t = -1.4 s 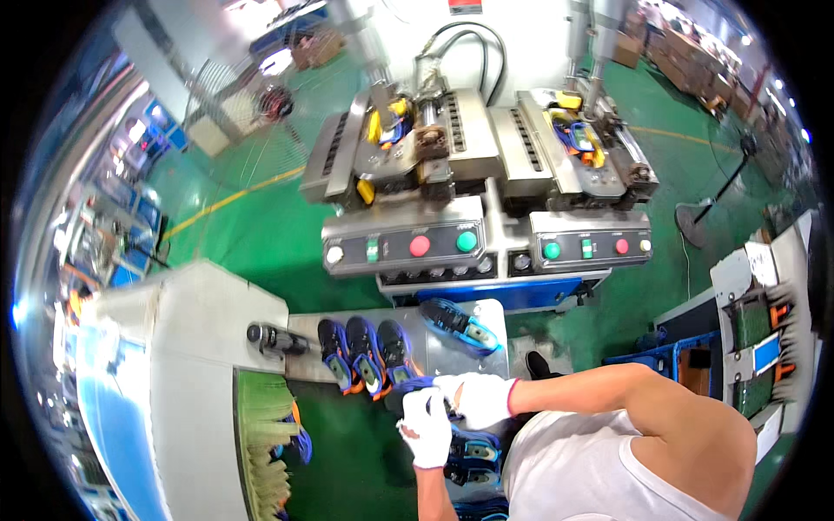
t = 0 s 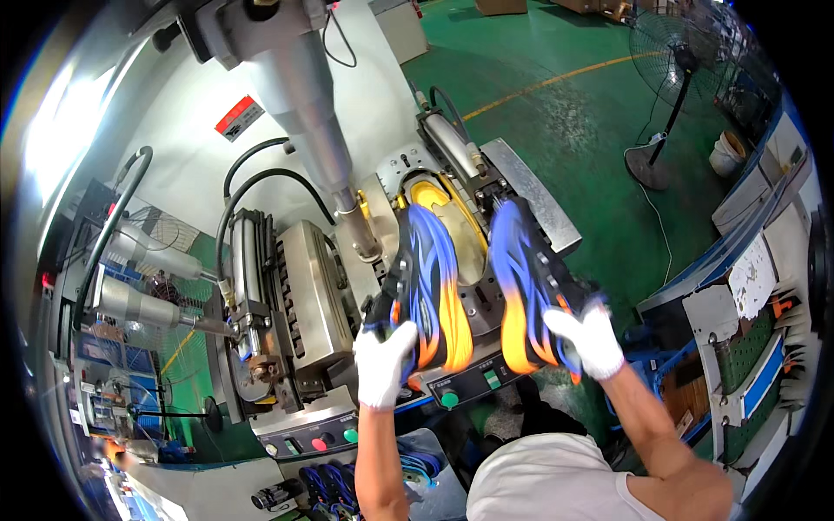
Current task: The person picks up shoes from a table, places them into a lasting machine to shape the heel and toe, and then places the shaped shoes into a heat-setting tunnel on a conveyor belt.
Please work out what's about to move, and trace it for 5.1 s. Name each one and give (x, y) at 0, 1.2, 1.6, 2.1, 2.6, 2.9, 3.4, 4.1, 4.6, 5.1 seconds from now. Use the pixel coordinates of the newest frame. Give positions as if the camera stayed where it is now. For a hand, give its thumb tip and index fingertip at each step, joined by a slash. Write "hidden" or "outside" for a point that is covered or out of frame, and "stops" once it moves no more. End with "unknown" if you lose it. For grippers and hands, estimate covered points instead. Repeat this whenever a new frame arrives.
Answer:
black sneaker with purple-orange sole: (534, 289) (436, 225) stops
black sneaker with purple-orange sole: (424, 289) (404, 499) (411, 477) outside (726, 453) (767, 413) (774, 415) stops
black sneaker with purple-orange sole: (352, 486) (352, 486) (362, 483) outside (684, 428) (776, 347) (768, 358) stops
left hand: (412, 325)/(405, 313) (409, 508)/(385, 508) (389, 491)/(366, 494) outside (644, 448)/(637, 426) (749, 349)/(752, 316) (616, 425)/(610, 405) outside outside outside
right hand: (548, 316)/(548, 306) (453, 418)/(425, 398) (427, 501)/(429, 478) outside (699, 473)/(714, 448) (755, 414)/(766, 423) (691, 391)/(704, 372) (585, 425)/(596, 405) (436, 509)/(419, 484) outside

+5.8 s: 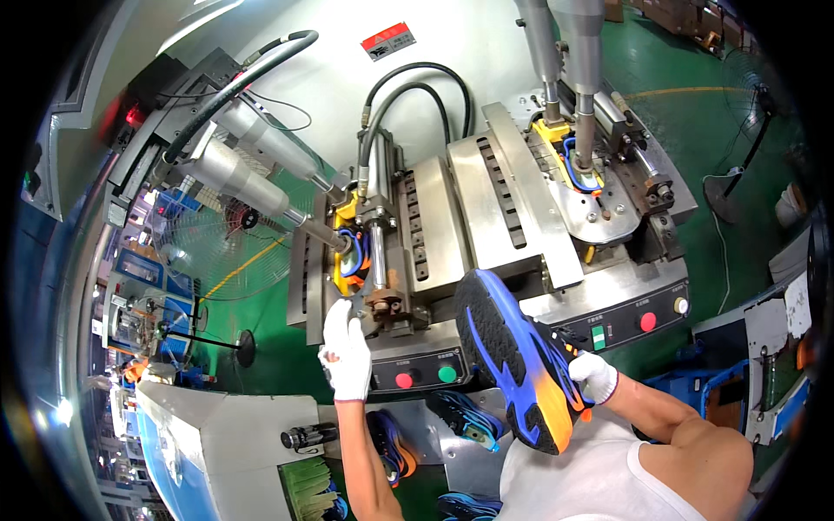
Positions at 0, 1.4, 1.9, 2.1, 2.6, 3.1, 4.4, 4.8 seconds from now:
black sneaker with purple-orange sole: (352, 255) (363, 417) (440, 452) (436, 457) (411, 441) (419, 457) stops
black sneaker with purple-orange sole: (521, 362) (424, 326) (381, 246) (379, 258) (343, 260) stops
black sneaker with purple-orange sole: outside outside outside outside outside outside (502, 453) (645, 380)
left hand: (351, 325)/(344, 308) (372, 435)/(338, 435) (462, 461)/(435, 469) (457, 463)/(435, 469) (433, 442)/(411, 446) outside (529, 451)/(528, 444) (576, 220)/(544, 206)
right hand: (566, 376)/(523, 357) (453, 348)/(450, 326) (370, 243)/(377, 240) (373, 252)/(383, 248) (433, 365)/(405, 335) (539, 378)/(519, 351) (519, 473)/(515, 446) (666, 401)/(657, 366)

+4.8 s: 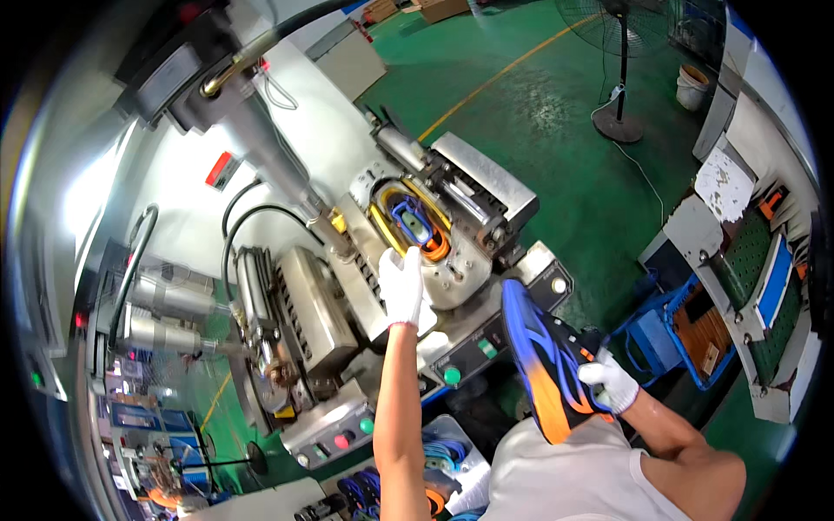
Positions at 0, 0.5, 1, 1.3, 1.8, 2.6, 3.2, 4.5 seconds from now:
black sneaker with purple-orange sole: (417, 227) (406, 232) (426, 425) outside (449, 481) (460, 489) (645, 398) hidden
black sneaker with purple-orange sole: (411, 494) (411, 494) (411, 494) (411, 494) (411, 494) (408, 490) (573, 424) hidden
black sneaker with purple-orange sole: (554, 362) (566, 333) (406, 224) (412, 235) (388, 258) stops
left hand: (413, 252)/(388, 251) (397, 230)/(391, 230) (428, 457)/(414, 447) outside (475, 479)/(458, 489) (429, 495)/(418, 499) (570, 459)/(556, 457) outside
right hand: (577, 378)/(559, 344) (588, 358)/(579, 331) (414, 211)/(420, 205) (409, 217)/(416, 210) (452, 354)/(424, 340) (468, 495)/(469, 487) (654, 427)/(655, 404) (597, 369)/(592, 342)

